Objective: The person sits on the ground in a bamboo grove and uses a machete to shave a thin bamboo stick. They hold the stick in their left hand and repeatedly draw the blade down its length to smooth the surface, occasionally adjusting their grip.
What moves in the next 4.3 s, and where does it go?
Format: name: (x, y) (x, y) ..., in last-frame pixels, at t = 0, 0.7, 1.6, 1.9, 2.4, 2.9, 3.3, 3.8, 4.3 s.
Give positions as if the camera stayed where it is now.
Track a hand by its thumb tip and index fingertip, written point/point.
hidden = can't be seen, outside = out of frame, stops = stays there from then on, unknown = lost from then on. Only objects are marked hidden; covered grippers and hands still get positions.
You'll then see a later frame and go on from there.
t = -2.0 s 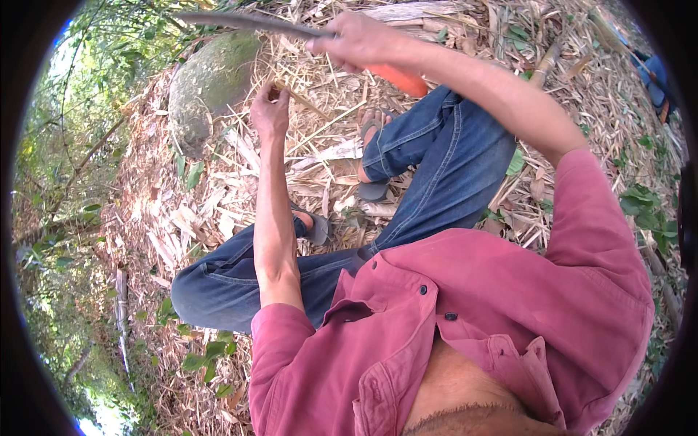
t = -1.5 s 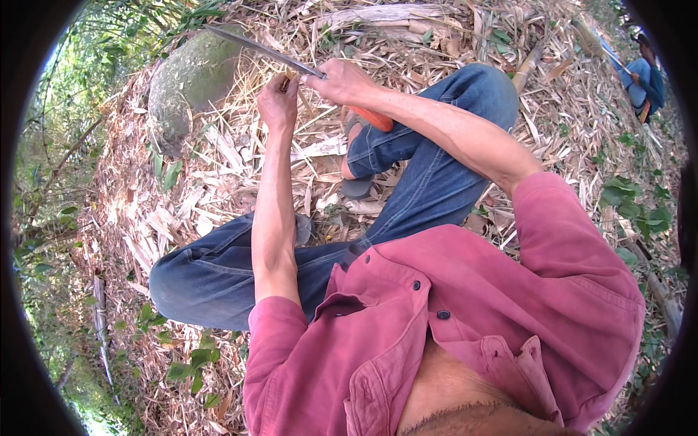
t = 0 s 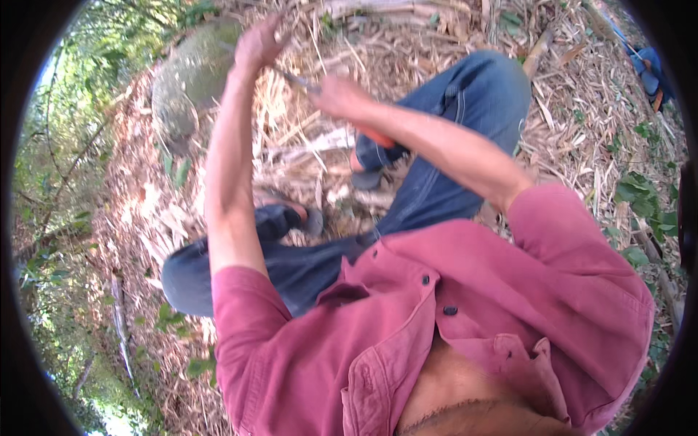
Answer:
machete with orange handle: (298, 80) (307, 64) (325, 83) (336, 100) (371, 100) (361, 104) (339, 110) (343, 109) (349, 111)
thin bamboo stick: (279, 65) (301, 79) (308, 89) (292, 98) (290, 106) (295, 110) (305, 107) (311, 107) (313, 109)
left hand: (290, 30)/(285, 13) (289, 58)/(284, 55) (293, 78)/(288, 80) (277, 95)/(273, 96) (253, 110)/(251, 114) (254, 119)/(254, 118) (276, 114)/(272, 114) (271, 120)/(268, 122) (277, 119)/(274, 120)
right hand: (310, 97)/(324, 99) (320, 75)/(332, 74) (336, 90)/(355, 92) (353, 107)/(365, 107) (376, 105)/(384, 107) (371, 109)/(381, 110) (351, 116)/(354, 117) (359, 116)/(358, 115) (369, 119)/(368, 115)

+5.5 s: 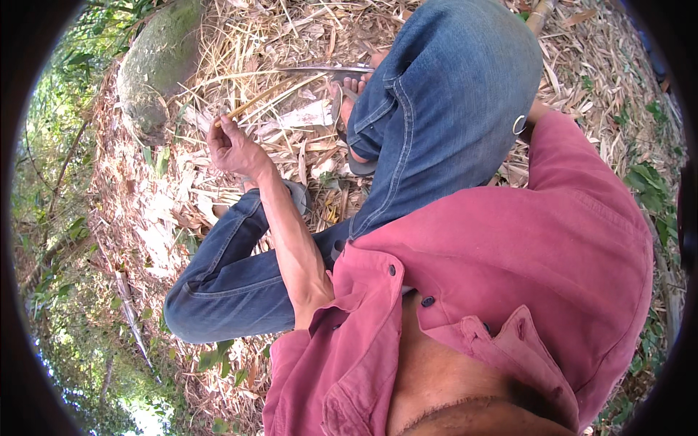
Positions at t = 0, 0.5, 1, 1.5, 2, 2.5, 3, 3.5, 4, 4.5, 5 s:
machete with orange handle: (351, 69) (330, 81) (349, 74) (348, 75) (358, 66) (337, 50) (312, 17) outside outside (182, 75) (190, 100)
thin bamboo stick: (265, 94) (270, 94) (273, 93) (269, 89) (263, 99) (223, 114) (245, 87) (244, 69) (235, 53) (168, 119) (164, 122)
left hand: (224, 119)/(221, 118) (235, 111)/(233, 113) (230, 114)/(229, 118) (228, 111)/(226, 115) (221, 122)/(221, 124) (174, 153)/(170, 147) (181, 154)/(175, 147) (190, 138)/(175, 137) (243, 105)/(255, 104) (172, 127)/(190, 111) (175, 134)/(190, 128)
right hand: (350, 85)/(353, 81) (347, 93)/(350, 88) (350, 89)/(356, 84) (353, 80)/(360, 77) (361, 78)/(371, 77) (354, 65)/(365, 70) (318, 30)/(309, 37) (322, 12)/(314, 8) outside (220, 46)/(220, 24) (219, 72)/(213, 54)

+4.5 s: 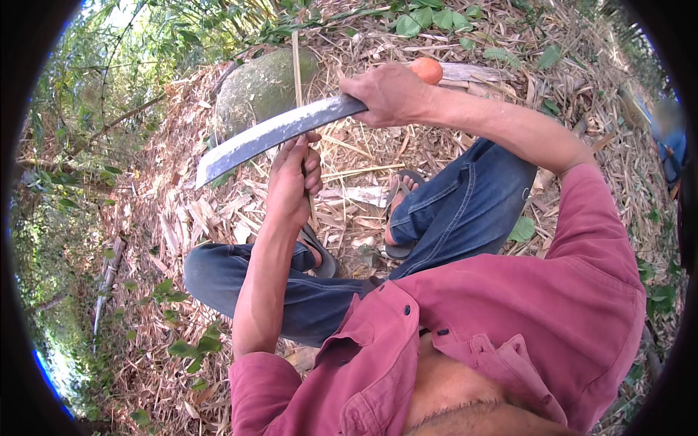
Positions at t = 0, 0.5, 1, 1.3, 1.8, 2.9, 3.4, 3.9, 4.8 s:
machete with orange handle: (322, 112) (314, 132) (307, 112) (341, 32) (314, 137) (335, 87) (322, 131) (328, 88) (318, 148)
thin bamboo stick: (302, 133) (299, 133) (294, 143) (317, 148) (298, 145) (304, 158) (301, 161) (303, 165) (291, 162)
left hand: (303, 140)/(317, 138) (301, 145)/(314, 148) (290, 148)/(306, 148) (315, 166)/(332, 172) (300, 161)/(315, 164) (302, 166)/(322, 166) (296, 170)/(321, 166) (298, 175)/(322, 170) (291, 168)/(299, 169)
right hand: (354, 109)/(361, 95) (343, 126)/(346, 112) (340, 104)/(342, 93) (377, 47)/(386, 42) (349, 127)/(350, 114) (374, 91)/(381, 84) (358, 122)/(356, 112) (361, 89)/(367, 82) (350, 143)/(352, 128)

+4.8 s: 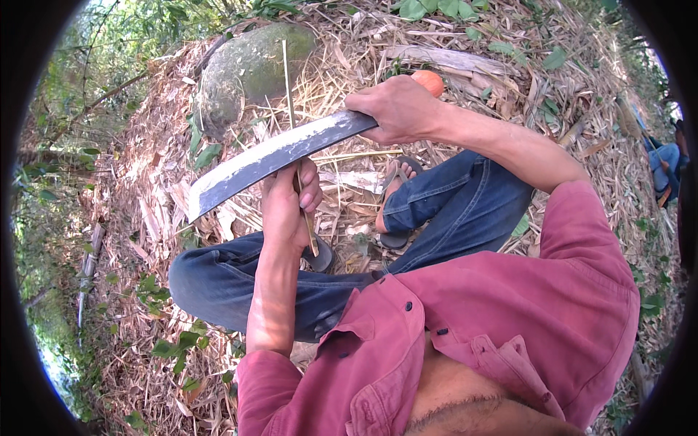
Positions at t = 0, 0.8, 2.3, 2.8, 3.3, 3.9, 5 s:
machete with orange handle: (324, 132) (332, 87) (323, 102) (367, 27) (328, 136) (322, 123) (329, 124)
thin bamboo stick: (294, 147) (300, 155) (299, 153) (317, 163) (299, 158) (300, 158) (305, 164)
left hand: (295, 154)/(304, 156) (298, 159)/(306, 138) (297, 163)/(304, 138) (312, 176)/(319, 149) (296, 168)/(307, 158) (300, 167)/(307, 143) (307, 171)/(315, 155)
right hand: (360, 127)/(363, 111) (370, 86)/(378, 78) (369, 98)/(374, 92) (394, 50)/(400, 49) (365, 130)/(373, 118) (363, 118)/(370, 108) (368, 121)/(370, 108)

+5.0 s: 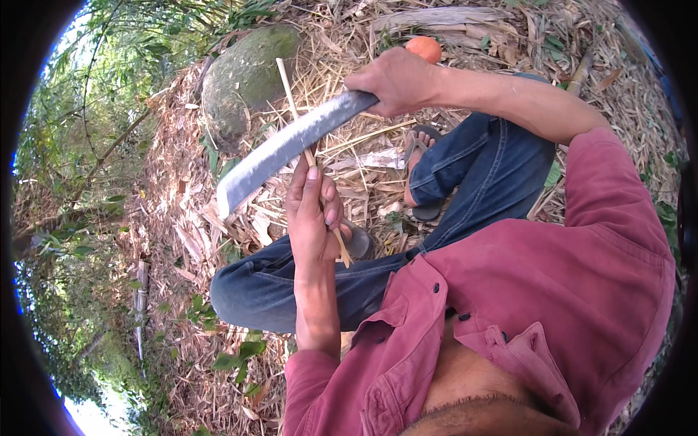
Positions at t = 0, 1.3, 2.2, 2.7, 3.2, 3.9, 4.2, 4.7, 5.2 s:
machete with orange handle: (327, 116) (331, 115) outside (339, 140) (332, 117) (342, 6) (337, 67) (344, 126) (350, 133)
thin bamboo stick: (311, 161) (314, 158) (321, 159) (318, 159) (314, 162) (325, 155) (308, 160) (333, 158) (334, 156)
left hand: (314, 168)/(320, 150) (316, 167)/(318, 147) (324, 173)/(322, 153) (321, 169)/(321, 161) (316, 168)/(318, 152) (329, 177)/(329, 153) (309, 174)/(308, 153) (331, 157)/(333, 156) (332, 152)/(340, 155)
right hand: (365, 102)/(364, 89) (370, 100)/(369, 86) (391, 10)/(398, 6) (371, 120)/(367, 108) (367, 98)/(364, 86) (382, 20)/(389, 19) (376, 65)/(394, 64) (389, 120)/(390, 107) (384, 120)/(388, 107)

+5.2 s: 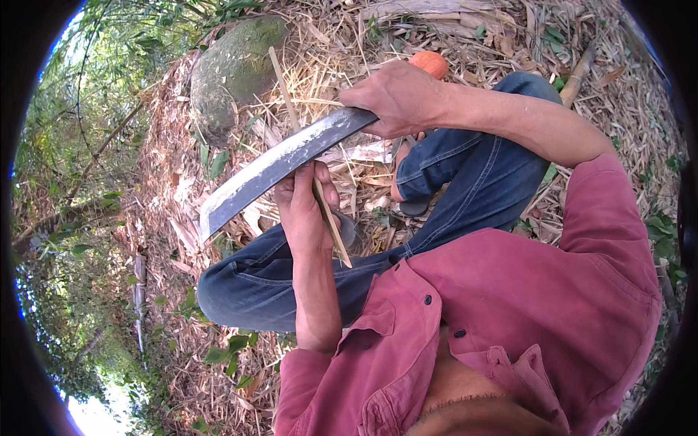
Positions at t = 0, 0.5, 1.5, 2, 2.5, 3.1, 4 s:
machete with orange handle: (325, 133) (322, 129) (320, 109) (320, 57) (336, 89) (367, 65) outside
thin bamboo stick: (306, 159) (308, 155) (310, 141) (315, 158) (321, 148) (344, 114) (329, 152)
left hand: (304, 156)/(312, 158) (309, 151)/(317, 153) (310, 138)/(315, 125) (315, 158)/(317, 133) (314, 149)/(317, 123) (349, 101)/(356, 90) (333, 151)/(334, 125)
right hand: (361, 119)/(365, 104) (361, 116)/(360, 101) (361, 100)/(368, 85) (365, 58)/(370, 52) (376, 89)/(388, 78) (425, 72)/(430, 57) outside/(424, 2)

